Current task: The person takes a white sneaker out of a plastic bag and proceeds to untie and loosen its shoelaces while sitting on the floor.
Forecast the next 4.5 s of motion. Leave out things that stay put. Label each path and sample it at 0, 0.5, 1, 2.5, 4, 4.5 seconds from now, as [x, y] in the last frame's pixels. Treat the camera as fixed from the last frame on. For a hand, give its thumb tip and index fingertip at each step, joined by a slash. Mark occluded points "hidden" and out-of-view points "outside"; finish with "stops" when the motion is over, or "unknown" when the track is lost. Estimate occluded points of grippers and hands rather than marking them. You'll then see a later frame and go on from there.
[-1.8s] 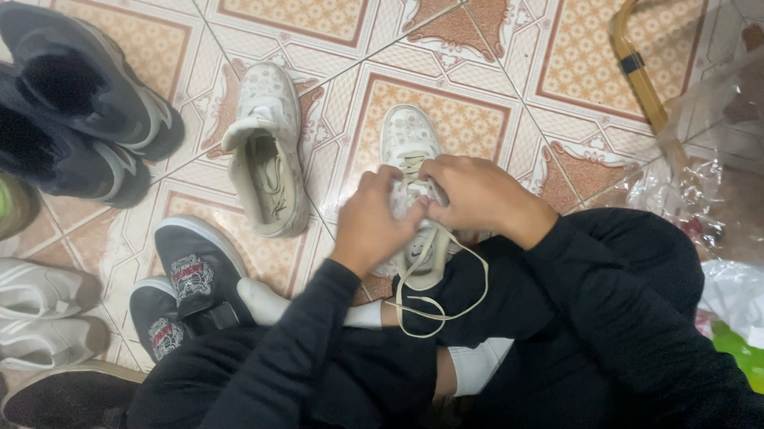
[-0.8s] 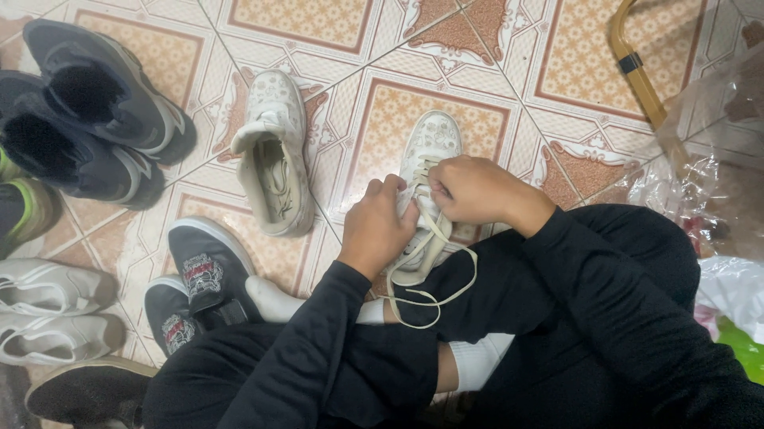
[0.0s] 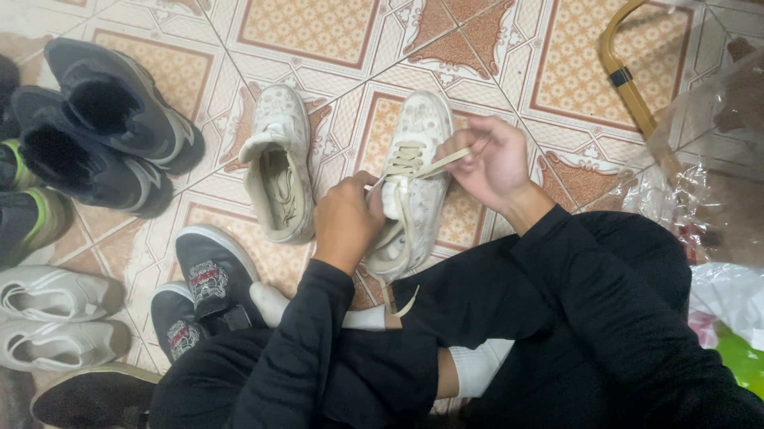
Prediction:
white patterned sneaker: [411, 185] [404, 206] [399, 197] [397, 190] [405, 197] [416, 184]
beige shoelace: [412, 174] [421, 191] [416, 184] [400, 175] [392, 174] [395, 168]
left hand: [374, 195]/[372, 188] [373, 209]/[374, 205] [373, 206]/[369, 199] [379, 182]/[379, 183] [361, 168]/[352, 143] [350, 169]/[352, 143]
right hand: [466, 119]/[462, 157] [473, 148]/[487, 175] [498, 146]/[497, 155] [433, 199]/[431, 168] [445, 187]/[449, 179] [461, 179]/[466, 172]

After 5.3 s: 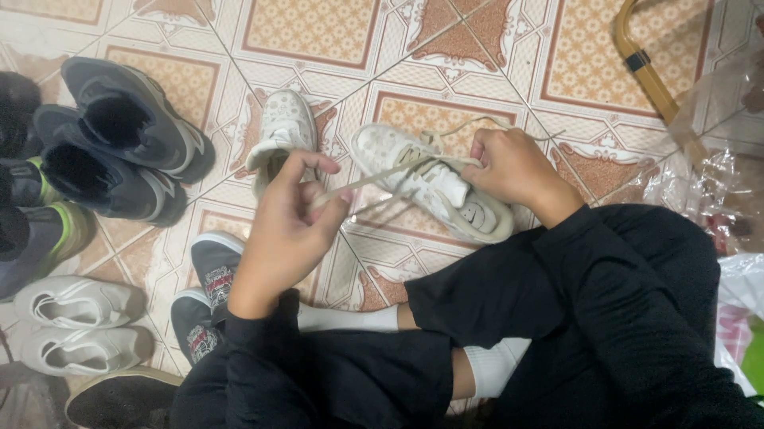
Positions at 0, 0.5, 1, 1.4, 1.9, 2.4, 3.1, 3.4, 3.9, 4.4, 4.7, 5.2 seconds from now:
white patterned sneaker: [432, 182] [434, 180] [438, 179] [438, 178] [439, 178] [431, 182] [427, 175] [425, 162] [435, 168] [442, 164] [427, 154] [447, 138]
beige shoelace: [394, 174] [401, 184] [423, 195] [422, 179] [425, 157] [424, 156] [419, 163] [421, 149] [443, 167] [444, 177] [437, 184] [436, 194]
left hand: [347, 203]/[339, 172] [347, 243]/[361, 237] [366, 386]/[398, 346] [418, 233]/[423, 223] [438, 183]/[433, 168] [436, 179]/[428, 175] [426, 178]/[425, 189] [406, 153]/[417, 179] [465, 212]/[465, 214] [471, 237]/[451, 227] [476, 326]/[463, 315] [505, 406]/[489, 389]
right hand: [472, 173]/[480, 164] [474, 172]/[481, 163] [472, 176]/[479, 167] [463, 172]/[460, 152] [459, 170]/[462, 161] [451, 180]/[458, 178] [453, 162]/[457, 156] [460, 149]/[466, 144] [465, 149]/[469, 145] [469, 146]/[472, 142] [470, 141]/[465, 137] [486, 124]/[484, 125]

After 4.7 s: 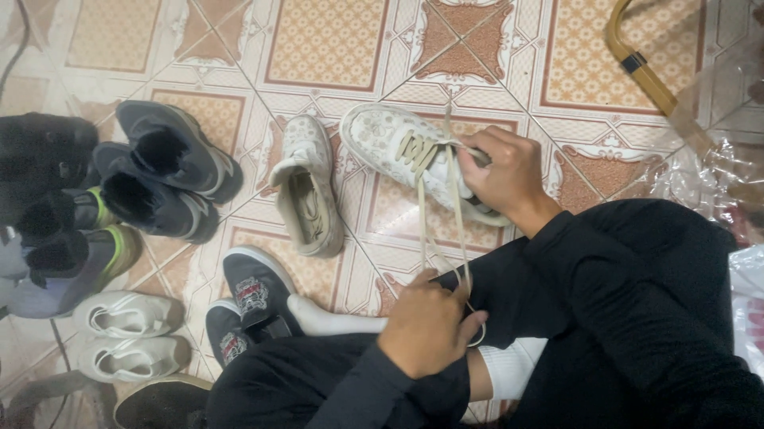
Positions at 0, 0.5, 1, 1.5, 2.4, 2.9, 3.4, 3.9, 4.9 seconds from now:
white patterned sneaker: [427, 162] [446, 147] [448, 181] [440, 182] [440, 193] [456, 192] [461, 190] [435, 169] [397, 170]
beige shoelace: [439, 191] [440, 201] [427, 230] [429, 167] [439, 175] [472, 179] [490, 173] [472, 138] [447, 112]
left hand: [479, 323]/[467, 314] [514, 405]/[499, 390] outside [469, 271]/[466, 248] [443, 262]/[424, 259] [436, 268]/[419, 262] [435, 266]/[425, 263] [418, 252]/[409, 248] [383, 256]/[376, 256]
right hand: [467, 148]/[462, 145] [482, 132]/[481, 134] [471, 179]/[479, 173] [459, 177]/[462, 162] [459, 174]/[456, 173] [490, 127]/[500, 125] [547, 109]/[526, 98] [552, 109]/[532, 68] [563, 81]/[576, 25]

